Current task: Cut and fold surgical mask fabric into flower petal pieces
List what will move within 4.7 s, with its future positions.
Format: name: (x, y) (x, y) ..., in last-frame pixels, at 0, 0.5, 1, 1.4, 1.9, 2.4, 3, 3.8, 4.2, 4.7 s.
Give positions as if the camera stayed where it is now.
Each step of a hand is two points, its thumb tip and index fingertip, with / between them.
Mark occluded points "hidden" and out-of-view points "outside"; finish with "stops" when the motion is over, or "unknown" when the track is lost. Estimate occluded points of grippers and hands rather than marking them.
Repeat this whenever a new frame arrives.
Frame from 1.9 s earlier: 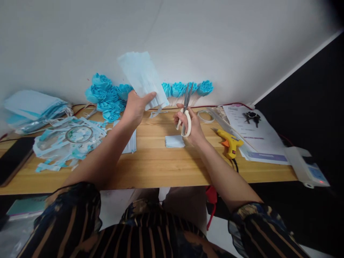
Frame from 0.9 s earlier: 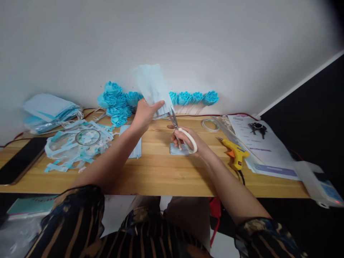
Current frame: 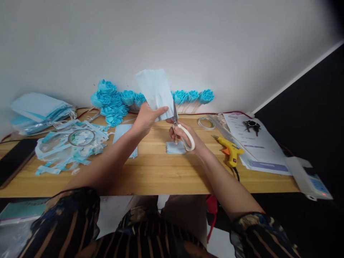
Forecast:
light blue pleated mask fabric: (157, 93) (157, 94) (156, 95) (156, 95) (156, 96) (155, 96) (162, 100) stops
left hand: (169, 108)/(164, 102) (169, 108)/(164, 103) (168, 108)/(164, 103) (168, 107)/(163, 103) (169, 108)/(164, 103) (168, 104)/(163, 103) (174, 112)/(169, 108) stops
right hand: (173, 127)/(166, 123) (172, 127)/(166, 124) (172, 126)/(171, 131) (171, 127)/(167, 127) (170, 128)/(167, 124) (169, 129)/(166, 124) (173, 126)/(174, 132) stops

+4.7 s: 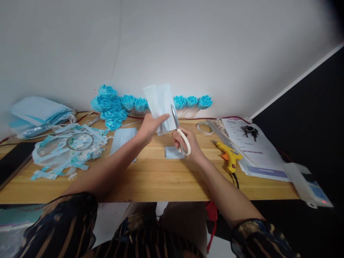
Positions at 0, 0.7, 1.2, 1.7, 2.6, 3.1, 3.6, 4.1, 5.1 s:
light blue pleated mask fabric: (161, 108) (161, 108) (160, 108) (164, 114) (164, 115) (164, 114) (164, 115) (160, 116) (166, 122)

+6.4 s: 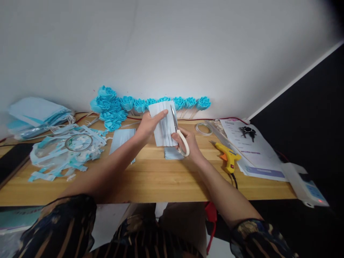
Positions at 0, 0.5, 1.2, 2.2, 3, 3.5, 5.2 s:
light blue pleated mask fabric: (163, 124) (163, 126) (165, 130) (164, 131) (160, 128) (88, 66) (30, 103)
white-handled scissors: (177, 131) (176, 132) (178, 131) (178, 130) (191, 127) (187, 127) (185, 132)
left hand: (169, 110)/(166, 112) (170, 114)/(165, 115) (173, 117)/(168, 117) (172, 117)/(166, 117) (170, 118)/(166, 119) (89, 45)/(79, 36) (54, 96)/(40, 88)
right hand: (168, 134)/(169, 134) (169, 134)/(169, 134) (171, 132)/(173, 135) (172, 130)/(171, 133) (202, 114)/(178, 121) (192, 117)/(174, 122) (191, 122)/(170, 127)

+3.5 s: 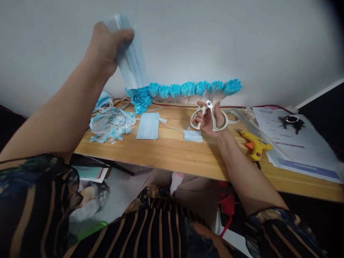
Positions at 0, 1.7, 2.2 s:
light blue pleated mask fabric: (129, 54) (92, 87) (170, 113)
white-handled scissors: (209, 109) (207, 114) (207, 121)
left hand: (131, 35)/(125, 29) (105, 82)/(98, 75) (173, 96)/(171, 98)
right hand: (215, 98)/(196, 104) (214, 103)/(192, 110) (204, 124)/(204, 114)

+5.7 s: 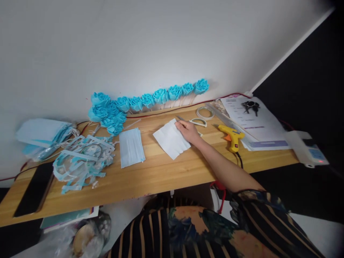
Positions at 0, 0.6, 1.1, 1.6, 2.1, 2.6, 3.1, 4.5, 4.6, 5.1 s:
light blue pleated mask fabric: (171, 139) (168, 140) (168, 132) (157, 124) (155, 121) (157, 121) (152, 125) (157, 126) stops
right hand: (175, 122)/(181, 130) (173, 123)/(180, 130) (178, 115)/(185, 126) (174, 111)/(168, 125) (165, 114)/(173, 124) (167, 116)/(174, 126) (167, 119)/(162, 116) (164, 122)/(165, 111) (164, 122)/(165, 110) (161, 127)/(162, 126)

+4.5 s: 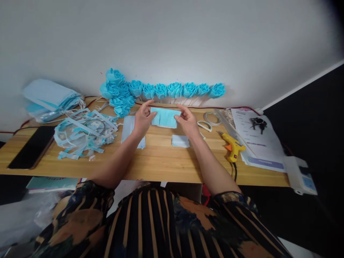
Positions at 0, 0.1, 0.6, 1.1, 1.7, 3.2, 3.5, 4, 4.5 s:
light blue pleated mask fabric: (165, 118) (165, 117) (164, 118) (162, 117) (160, 117) (167, 127) (168, 133) (175, 122) (177, 120)
left hand: (160, 111)/(154, 102) (159, 111)/(154, 101) (160, 111)/(155, 101) (154, 107)/(149, 98) (153, 106)/(150, 100) (170, 120)/(165, 120) (172, 125)/(169, 127) (170, 123)/(166, 125) (171, 120)/(165, 127)
right hand: (174, 115)/(176, 106) (174, 116)/(176, 104) (169, 120)/(169, 120) (166, 125)/(167, 120) (164, 127)/(168, 126) (173, 116)/(173, 108) (170, 119)/(169, 119) (185, 108)/(185, 112) (189, 107)/(188, 111)

